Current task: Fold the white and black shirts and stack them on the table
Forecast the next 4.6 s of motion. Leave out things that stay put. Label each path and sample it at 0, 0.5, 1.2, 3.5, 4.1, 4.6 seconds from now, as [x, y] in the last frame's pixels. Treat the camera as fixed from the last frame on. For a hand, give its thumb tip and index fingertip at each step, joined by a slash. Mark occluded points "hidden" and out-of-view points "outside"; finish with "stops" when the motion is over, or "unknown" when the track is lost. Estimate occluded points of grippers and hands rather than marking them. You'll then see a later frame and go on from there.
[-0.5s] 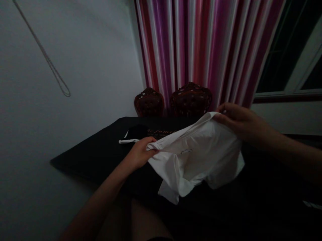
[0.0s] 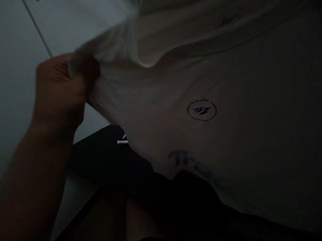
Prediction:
white T-shirt with Track print: [211, 120] [197, 145] [186, 155] [169, 160] [170, 157] [173, 149]
left hand: [102, 66]/[106, 76] [157, 108]/[154, 112] [164, 135]/[162, 132] [149, 179]/[147, 181] [157, 136]/[154, 135] [176, 130]/[175, 127]

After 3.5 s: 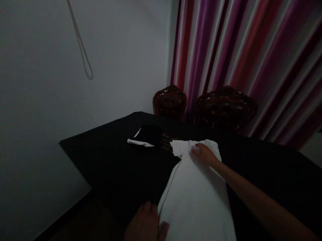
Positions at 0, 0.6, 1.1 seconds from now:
white T-shirt with Track print: [194, 191] [191, 180] [204, 180]
left hand: [161, 220]/[158, 219] [178, 144]/[173, 142] [213, 150]/[211, 143]
right hand: [192, 151]/[195, 146] [188, 157]/[197, 148] unknown

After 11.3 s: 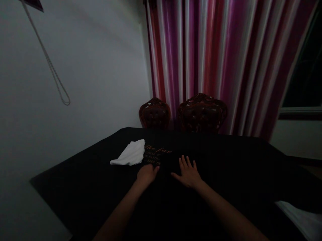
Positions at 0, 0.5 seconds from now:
black shirt: [176, 197] [179, 190]

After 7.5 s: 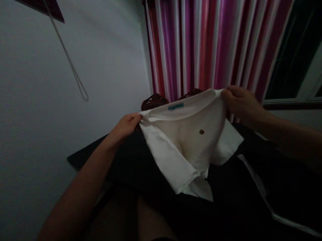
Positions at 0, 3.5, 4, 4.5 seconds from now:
plain white T-shirt: [189, 144] [169, 161] [171, 165] [171, 158]
left hand: [144, 116]/[145, 123] [148, 181]/[148, 178] [153, 152]/[152, 154] [158, 138]/[155, 137]

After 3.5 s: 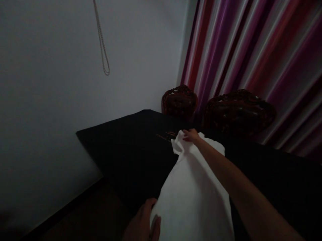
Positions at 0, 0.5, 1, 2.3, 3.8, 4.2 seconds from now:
plain white T-shirt: [194, 191] [190, 190] [189, 176] [193, 182] [195, 190] [200, 212]
left hand: [155, 215]/[156, 204] [170, 165]/[167, 166] [177, 141]/[173, 139] [179, 159]/[186, 152] [191, 171]/[196, 161] [170, 200]/[180, 187]

